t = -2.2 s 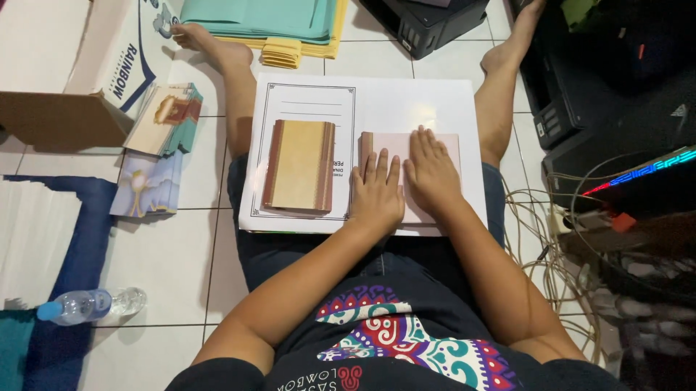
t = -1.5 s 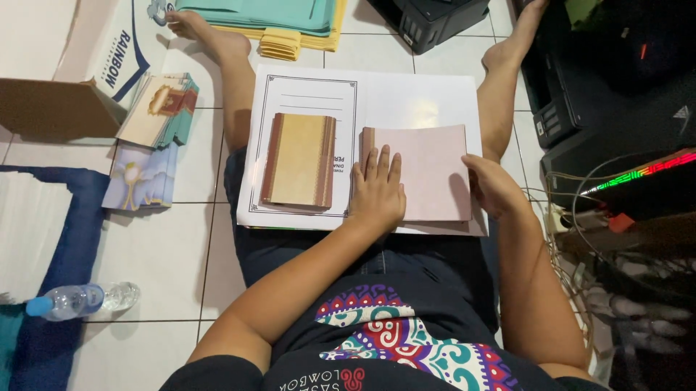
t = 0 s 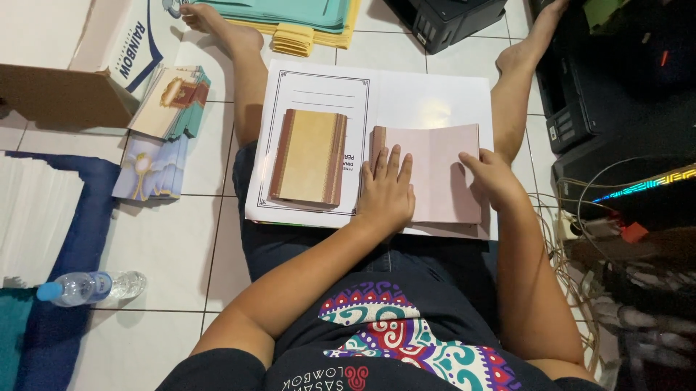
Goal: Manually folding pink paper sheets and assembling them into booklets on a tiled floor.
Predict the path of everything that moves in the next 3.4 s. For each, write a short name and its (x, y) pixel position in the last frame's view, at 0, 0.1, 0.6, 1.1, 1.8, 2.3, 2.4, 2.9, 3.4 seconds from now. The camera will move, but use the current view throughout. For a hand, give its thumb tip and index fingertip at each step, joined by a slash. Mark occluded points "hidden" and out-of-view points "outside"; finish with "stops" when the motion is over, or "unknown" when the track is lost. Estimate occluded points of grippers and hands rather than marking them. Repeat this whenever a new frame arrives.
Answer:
stack of pink paper sheets: (426, 175) (426, 174) (425, 173) (438, 166) (453, 169) (451, 166) (456, 166) (449, 162) (428, 166)
left hand: (408, 188)/(409, 157) (408, 187)/(409, 157) (410, 188)/(410, 157) (413, 165)/(369, 134) (419, 171)/(407, 159) (414, 173)/(407, 153) (414, 173)/(410, 153) (416, 172)/(407, 153) (414, 169)/(414, 129)
right hand: (459, 154)/(471, 159) (451, 164)/(471, 165) (465, 150)/(462, 147) (470, 171)/(481, 151) (484, 180)/(500, 156) (480, 178)/(483, 160) (481, 181)/(487, 160) (470, 182)/(475, 164) (457, 167)/(463, 159)

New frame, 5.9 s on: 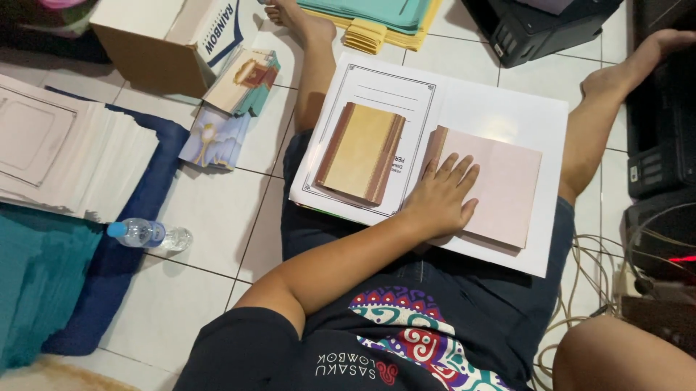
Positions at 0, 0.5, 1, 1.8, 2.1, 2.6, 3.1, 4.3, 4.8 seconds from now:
stack of pink paper sheets: (478, 187) (478, 187) (478, 187) (484, 166) (514, 121) (519, 83) (499, 115) (504, 86) (521, 108)
large white printed board: (433, 161) (433, 161) (433, 161) (444, 143) (476, 97) (474, 57) (456, 88) (469, 62) (491, 83)
stack of yellow and brown folded covers: (360, 153) (360, 153) (360, 153) (373, 132) (405, 84) (411, 45) (392, 83) (403, 61) (422, 67)
left hand: (475, 201)/(476, 168) (473, 203)/(473, 170) (325, 155)/(313, 132) (328, 135)/(326, 134) (359, 89)/(353, 88) (371, 54)/(363, 58) (353, 98)/(343, 88) (346, 68)/(349, 66) (365, 69)/(361, 68)

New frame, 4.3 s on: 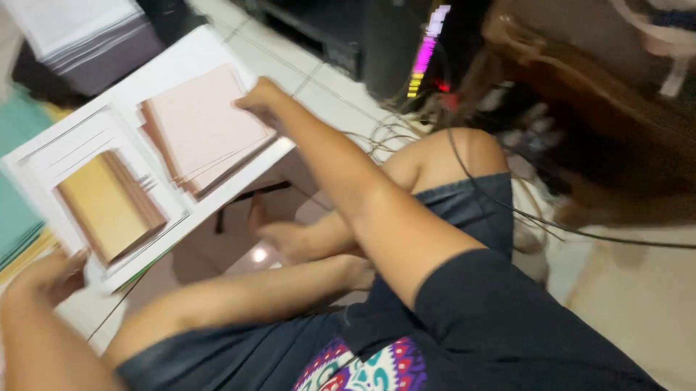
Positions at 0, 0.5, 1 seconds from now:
stack of pink paper sheets: (207, 130) (232, 130) (234, 135)
large white printed board: (152, 152) (186, 147) (182, 151)
stack of yellow and brown folded covers: (109, 206) (127, 195) (123, 193)
left hand: (86, 255)/(92, 247) (105, 235)/(106, 235) (101, 232)/(107, 233)
right hand: (236, 107)/(251, 98) (250, 119)/(279, 103) (265, 128)/(284, 121)

